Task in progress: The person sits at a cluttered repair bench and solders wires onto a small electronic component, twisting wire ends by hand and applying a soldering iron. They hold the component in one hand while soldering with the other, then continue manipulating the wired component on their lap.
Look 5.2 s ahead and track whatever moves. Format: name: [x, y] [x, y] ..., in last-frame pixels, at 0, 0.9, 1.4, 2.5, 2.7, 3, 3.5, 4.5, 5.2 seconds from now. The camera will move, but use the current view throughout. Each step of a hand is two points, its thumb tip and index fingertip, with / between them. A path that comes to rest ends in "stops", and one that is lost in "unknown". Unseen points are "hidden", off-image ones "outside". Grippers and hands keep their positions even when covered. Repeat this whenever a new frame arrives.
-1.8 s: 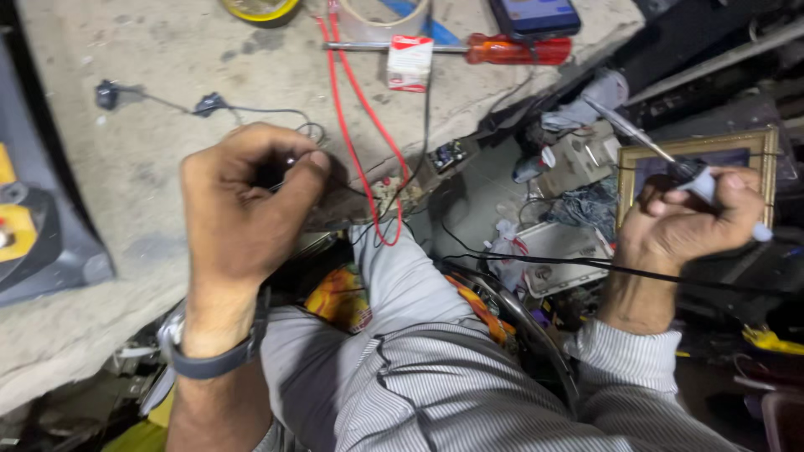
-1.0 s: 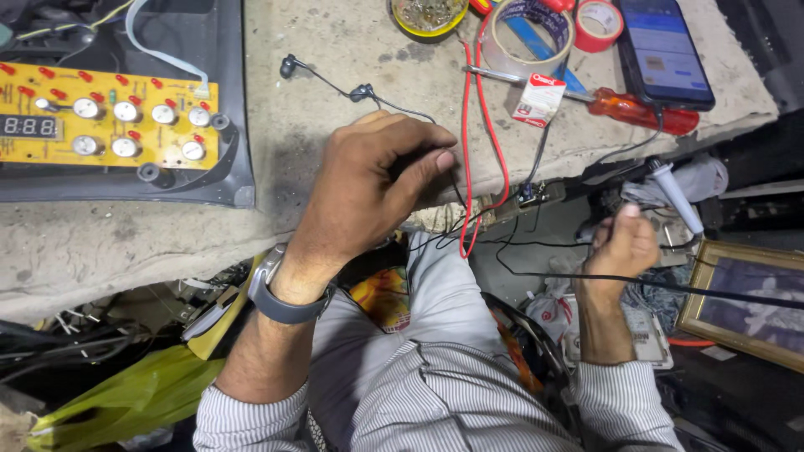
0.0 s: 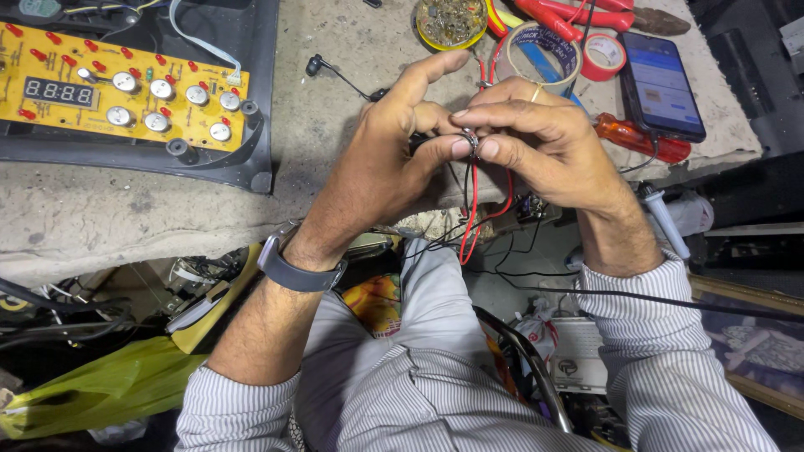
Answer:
black earphones with small inline circuit board: [470, 138] [478, 113] [453, 114] [399, 60] [412, 70] [387, 68] [428, 19] outside [418, 10]
left hand: [466, 146]/[458, 46] [449, 100]/[446, 66] [442, 119]/[431, 114] [376, 45]/[366, 26] [392, 56]/[380, 42] [369, 46]/[368, 34] outside outside [392, 1]/outside
right hand: [481, 150]/[466, 121] [505, 112]/[492, 110] [473, 110]/[466, 111] [421, 62]/[414, 60] [429, 65]/[423, 57] [404, 58]/[404, 41] [447, 15]/outside [432, 1]/outside [440, 12]/outside

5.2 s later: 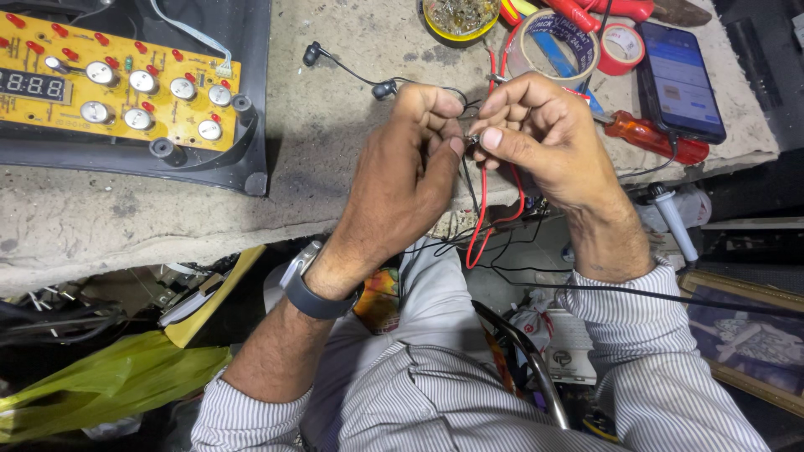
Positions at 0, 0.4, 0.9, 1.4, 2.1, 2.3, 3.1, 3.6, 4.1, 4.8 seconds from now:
black earphones with small inline circuit board: [474, 139] [478, 136] [478, 138] [477, 139] [477, 139] [475, 136] [473, 156] [469, 161] [479, 160] [474, 193]
left hand: [455, 141]/[452, 105] [462, 138]/[446, 91] [458, 135]/[449, 96] [459, 143]/[457, 102] [480, 154]/[469, 128] [483, 146]/[468, 130] [474, 142]/[465, 152] [474, 143]/[460, 158] [467, 150]/[459, 152] [458, 196]/[466, 138]
right hand: [490, 133]/[490, 113] [483, 146]/[488, 125] [487, 146]/[495, 141] [496, 137]/[494, 108] [488, 147]/[512, 106] [482, 149]/[519, 103] [482, 155]/[508, 117] [468, 163]/[522, 151] [488, 172]/[546, 159] [503, 191]/[546, 171]

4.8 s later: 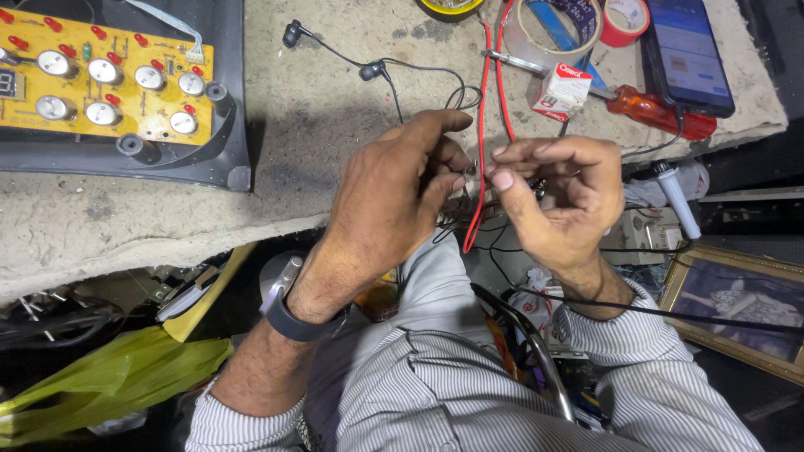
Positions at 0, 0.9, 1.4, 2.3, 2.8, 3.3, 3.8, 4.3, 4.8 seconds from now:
black earphones with small inline circuit board: [470, 177] [477, 160] [483, 151] [486, 156] [479, 130] [474, 121] [467, 132] [471, 126] [467, 136]
left hand: [453, 181]/[461, 120] [458, 164]/[476, 113] [472, 155]/[473, 129] [470, 150]/[454, 150] [465, 127]/[450, 116] [457, 124]/[447, 111] [453, 135]/[448, 132] [454, 141]/[441, 110] [457, 161]/[414, 95]
right hand: [499, 175]/[544, 153] [493, 161]/[517, 114] [499, 150]/[526, 99] [505, 149]/[518, 97] [507, 158]/[525, 128] [487, 131]/[490, 104] [483, 118]/[485, 103] [489, 114]/[496, 88] [487, 119]/[495, 89]

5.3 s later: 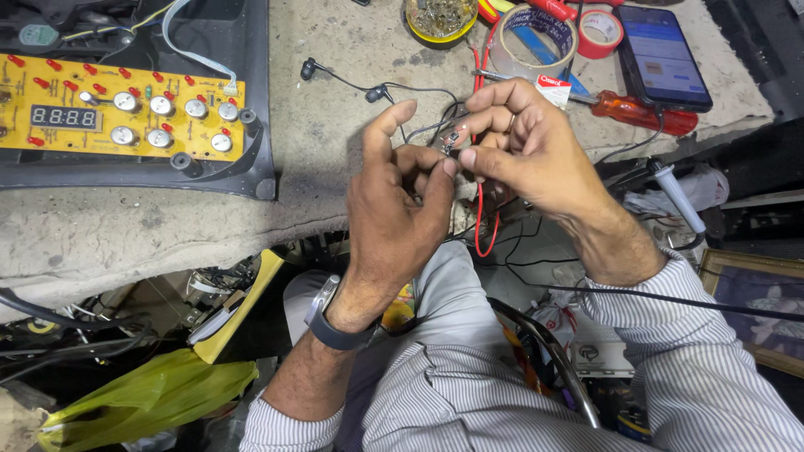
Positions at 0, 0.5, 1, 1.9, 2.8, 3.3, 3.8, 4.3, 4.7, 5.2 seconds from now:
black earphones with small inline circuit board: [452, 144] [451, 156] [449, 149] [454, 160] [468, 166] [470, 164] [468, 168] [467, 165] [464, 169] [453, 190]
left hand: [448, 166]/[406, 105] [450, 177]/[410, 116] [451, 177]/[410, 114] [452, 180]/[415, 117] [459, 192]/[454, 151] [434, 182]/[444, 143] [439, 181]/[443, 160] [440, 183]/[442, 161] [425, 190]/[440, 158] [446, 209]/[436, 178]
right hand: [468, 151]/[474, 107] [451, 144]/[459, 97] [448, 151]/[440, 106] [493, 138]/[506, 88] [482, 159]/[486, 121] [486, 158]/[488, 126] [485, 161]/[488, 127] [485, 160]/[488, 128] [485, 175]/[500, 131] [473, 202]/[501, 160]

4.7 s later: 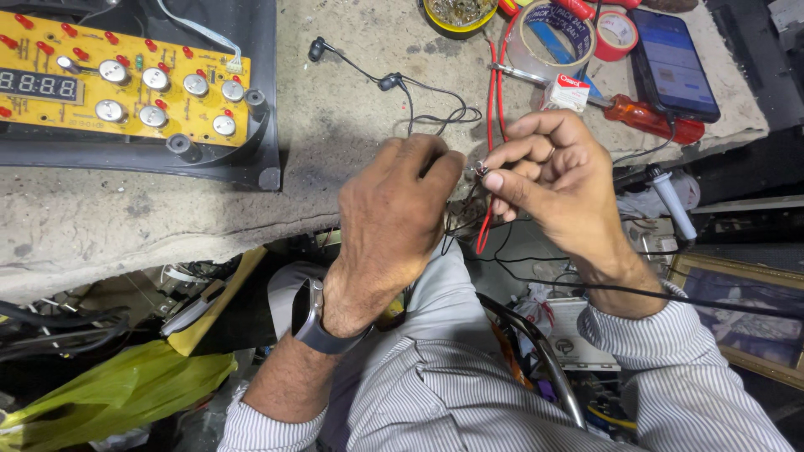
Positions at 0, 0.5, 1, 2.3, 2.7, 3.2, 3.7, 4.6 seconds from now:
black earphones with small inline circuit board: [479, 168] [466, 189] [462, 196] [465, 141] [450, 96] [437, 102] [431, 107] [416, 126]
left hand: [439, 188]/[460, 157] [461, 209]/[450, 176] [461, 213]/[453, 185] [457, 163]/[443, 136] [447, 81]/[433, 58] [435, 86]/[414, 52] [427, 89]/[399, 46] [410, 102]/[382, 57]
right hand: [497, 176]/[516, 131] [484, 202]/[517, 161] [468, 202]/[502, 175] [475, 144]/[495, 99] [467, 92]/[475, 88] [451, 90]/[476, 60] [447, 101]/[480, 78] [464, 105]/[500, 29]

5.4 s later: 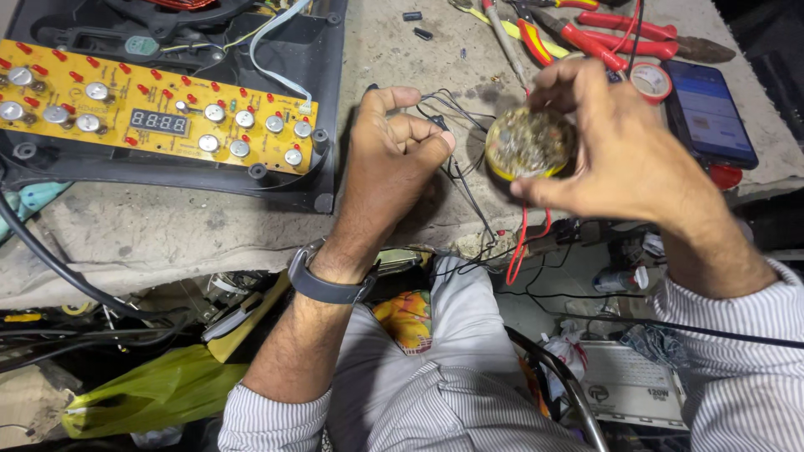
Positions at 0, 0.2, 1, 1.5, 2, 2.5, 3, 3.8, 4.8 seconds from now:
grey-handled soldering iron: [744, 231] [744, 231] [744, 231] [725, 234] [717, 225] [693, 195] [619, 178] [685, 174] outside
black earphones with small inline circuit board: [450, 161] [463, 165] [457, 155] [457, 157] [465, 154] [471, 149] [473, 149] [472, 147] [440, 162]
round yellow flux tin: [529, 144] [506, 165] [497, 164] stops
left hand: [447, 140]/[415, 100] [460, 147]/[434, 99] [451, 141]/[432, 96] [451, 141]/[434, 96] [457, 142]/[438, 97] [462, 135]/[439, 93] [463, 136]/[440, 95] [463, 138]/[441, 96] [434, 148]/[414, 104]
right hand: [525, 188]/[560, 83] [500, 208]/[530, 108] [680, 262]/[657, 272] [729, 244]/[699, 237] [778, 317]/[759, 319] [702, 175]/[682, 180] [652, 159]/[653, 164] [742, 169]/[710, 180] outside/[793, 211]

